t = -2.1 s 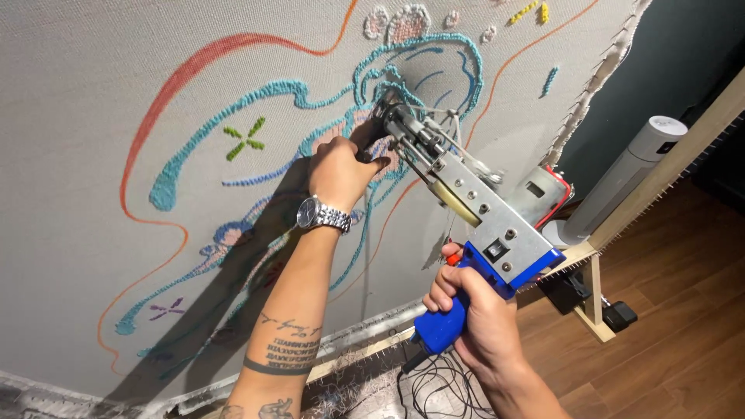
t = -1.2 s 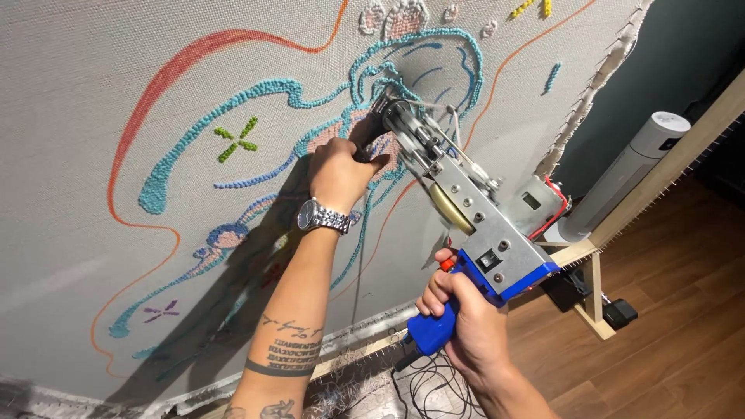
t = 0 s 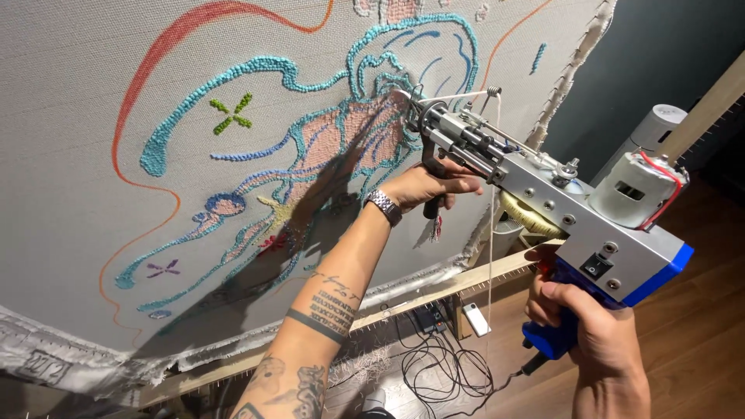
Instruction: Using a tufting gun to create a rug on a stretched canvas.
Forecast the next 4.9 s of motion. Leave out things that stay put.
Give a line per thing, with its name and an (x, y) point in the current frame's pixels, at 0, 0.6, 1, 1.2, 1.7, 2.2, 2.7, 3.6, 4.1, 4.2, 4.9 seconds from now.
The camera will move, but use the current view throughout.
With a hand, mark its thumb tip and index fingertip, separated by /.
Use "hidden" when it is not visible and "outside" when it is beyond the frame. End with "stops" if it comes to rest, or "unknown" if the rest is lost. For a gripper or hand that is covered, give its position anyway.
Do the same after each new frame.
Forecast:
blue and silver tufting gun: (561, 215) (575, 223) (610, 243) (604, 250) (586, 249) (582, 246) (577, 252) (544, 252) (538, 251) (541, 252) (551, 249)
left hand: (470, 187)/(476, 183) (481, 190)/(480, 189) (378, 103)/(373, 87) (378, 95)/(372, 82) (368, 93)/(366, 86) (351, 92)/(354, 87) (366, 100)/(367, 93) (450, 232)/(453, 236) (444, 235)/(447, 249) (443, 231)/(445, 248) (453, 236)/(458, 239)
right hand: (549, 288)/(541, 258) (568, 299)/(563, 270) (607, 323)/(597, 294) (608, 331)/(596, 319) (589, 325)/(579, 303) (584, 324)/(574, 300) (585, 329)/(576, 312) (563, 316)/(552, 285) (560, 316)/(547, 291) (566, 316)/(550, 287) (576, 317)/(552, 288)

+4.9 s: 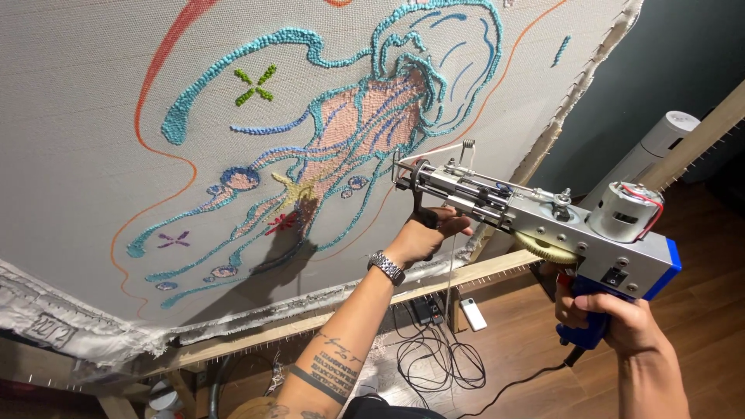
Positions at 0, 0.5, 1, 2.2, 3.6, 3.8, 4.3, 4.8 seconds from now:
blue and silver tufting gun: (565, 236) (572, 238) (583, 234) (551, 180) (494, 163) (496, 163) (556, 171) (602, 197)
left hand: (466, 218)/(470, 224) (469, 224)/(475, 226) (471, 225)/(473, 229) (469, 158)/(467, 162) (411, 119)/(385, 136) (415, 120)/(388, 138) (472, 145)/(476, 147) (493, 177)/(502, 171)
right hand: (584, 304)/(562, 275) (590, 305)/(570, 264) (598, 304)/(578, 260) (546, 256)/(546, 222) (459, 220)/(453, 194) (464, 221)/(456, 195) (547, 251)/(544, 226) (602, 293)/(600, 251)

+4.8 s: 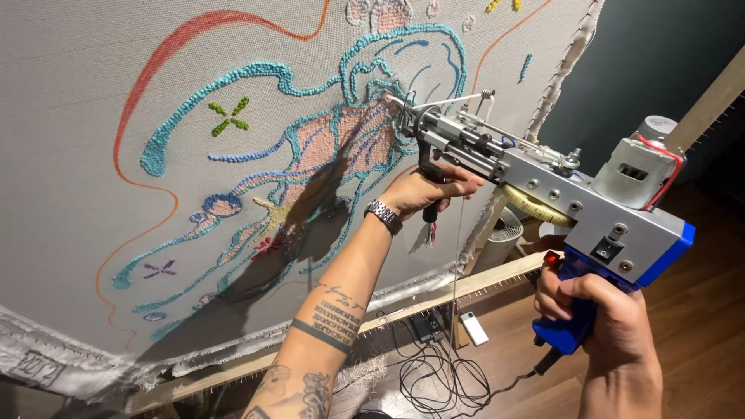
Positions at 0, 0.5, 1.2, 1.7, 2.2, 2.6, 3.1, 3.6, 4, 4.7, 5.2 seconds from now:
blue and silver tufting gun: (563, 200) (608, 215) (409, 245) (480, 209) (581, 163) (500, 111) (446, 100) (446, 73) (545, 85) stops
left hand: (466, 189)/(475, 183) (492, 181)/(495, 176) (324, 272)/(332, 271) (383, 236)/(398, 242) (509, 172)/(498, 193) (466, 111)/(461, 126) (433, 87)/(431, 101) (416, 25)/(425, 83) (419, 125)/(416, 129) (392, 180)/(391, 181) (390, 182)/(389, 183)
right hand: (570, 290)/(565, 250) (616, 300)/(572, 258) (521, 170)/(445, 183) (523, 220)/(514, 226) (631, 191)/(571, 207) (528, 158)/(499, 179) (472, 148)/(449, 171) (441, 136)/(432, 160) (437, 122)/(443, 113) (411, 204)/(410, 203) (421, 221)/(420, 221)

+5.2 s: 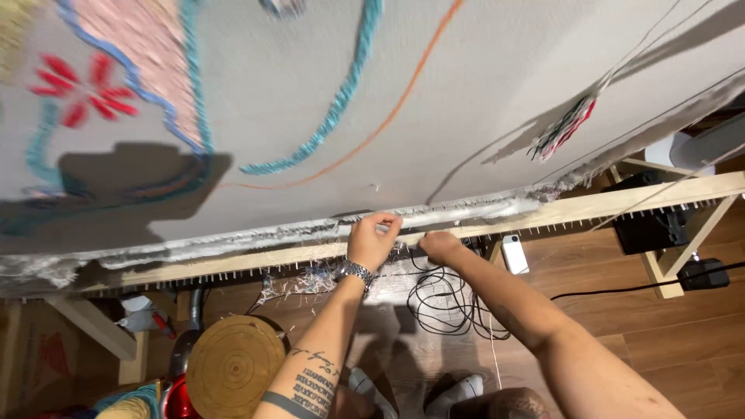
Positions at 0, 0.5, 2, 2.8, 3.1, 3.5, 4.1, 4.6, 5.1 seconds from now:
small metal scissors: hidden hidden (455, 173) (458, 174) (460, 174) (460, 176) (454, 177) (494, 174) (483, 188)
left hand: (399, 223)/(398, 221) (416, 244)/(417, 237) (398, 158)/(399, 128) (397, 150)/(397, 126) (397, 152)/(396, 126) (398, 158)/(397, 128) (397, 164)/(396, 127) (405, 170)/(398, 128) (401, 205)/(391, 189)
right hand: (433, 249)/(432, 249) (418, 260)/(419, 263) (413, 150)/(412, 145) (415, 151)/(414, 150) (418, 153)/(414, 149) (419, 153)/(416, 150) (413, 152)/(411, 147) (462, 167)/(436, 168) (470, 185)/(454, 193)

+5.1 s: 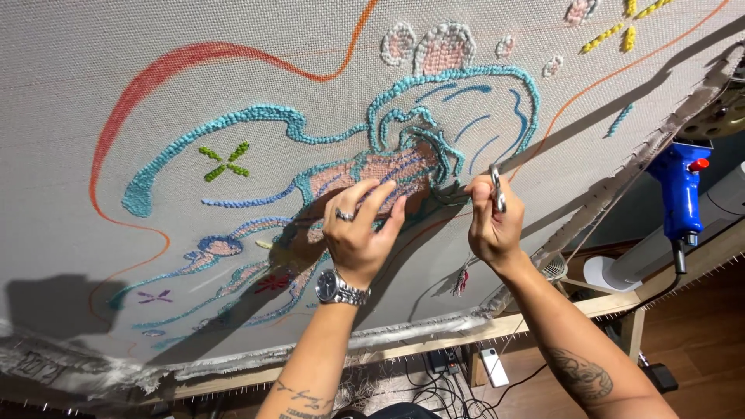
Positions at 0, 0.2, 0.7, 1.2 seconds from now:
small metal scissors: (496, 189) (492, 192) (469, 171) (495, 203)
left hand: (405, 199)/(395, 181) (412, 208)/(406, 192) (422, 208)/(417, 187) (446, 163)/(441, 121)
right hand: (481, 185)/(464, 191) (454, 175)/(463, 177) (444, 159)/(446, 156) (461, 197)/(455, 193)

